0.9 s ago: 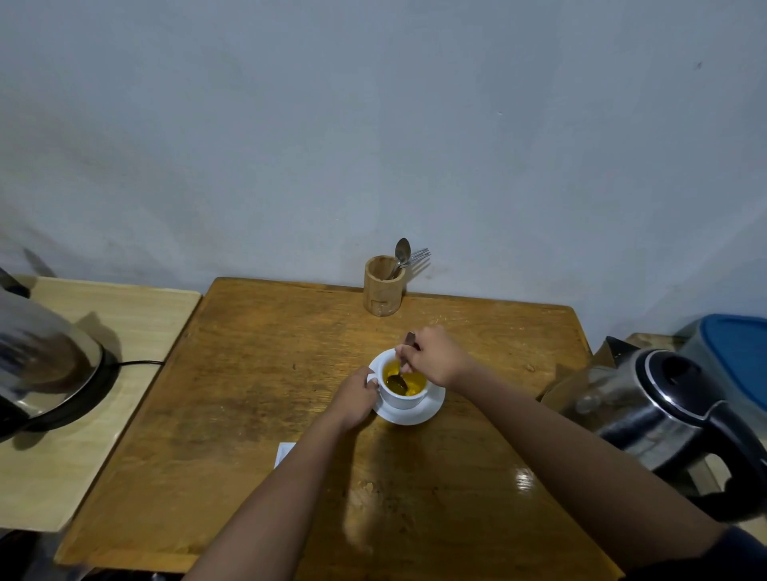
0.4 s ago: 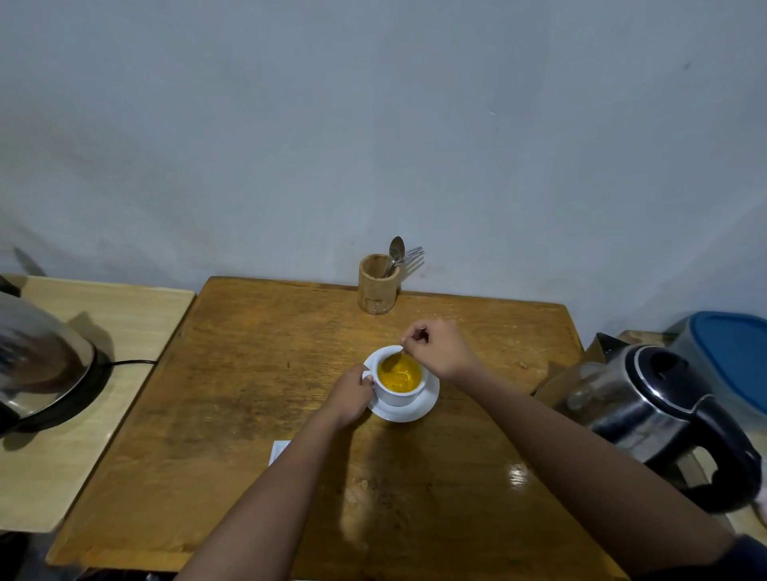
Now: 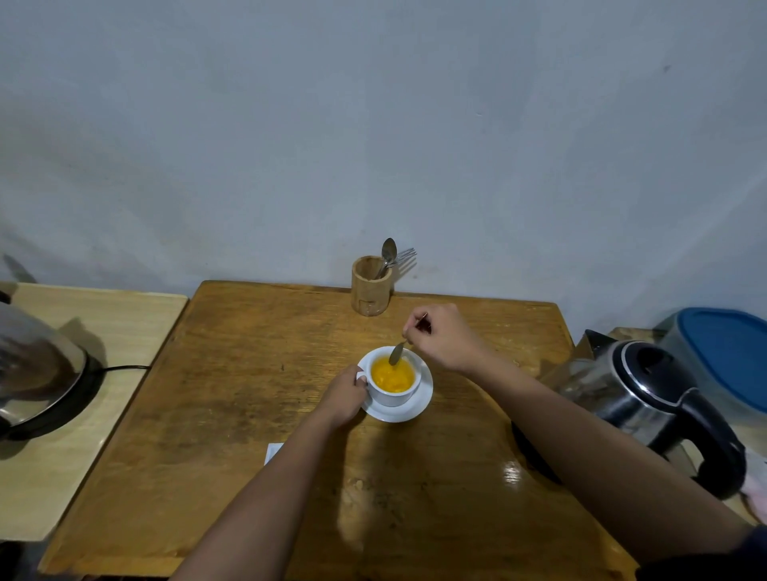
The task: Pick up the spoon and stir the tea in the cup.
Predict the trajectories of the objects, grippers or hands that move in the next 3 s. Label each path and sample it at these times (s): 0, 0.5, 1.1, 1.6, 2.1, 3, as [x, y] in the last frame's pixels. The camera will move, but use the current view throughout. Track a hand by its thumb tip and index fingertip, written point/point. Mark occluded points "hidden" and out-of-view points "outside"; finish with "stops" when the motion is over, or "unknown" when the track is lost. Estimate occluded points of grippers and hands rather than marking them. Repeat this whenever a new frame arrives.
metal spoon: [404, 343] [415, 346] [424, 339] [458, 342] [461, 409] [455, 402]
right hand: [407, 326]/[404, 337] [421, 328]/[418, 339] [441, 311]/[435, 324] [481, 360]/[477, 350] [472, 429]/[470, 419] [457, 438]/[457, 431]

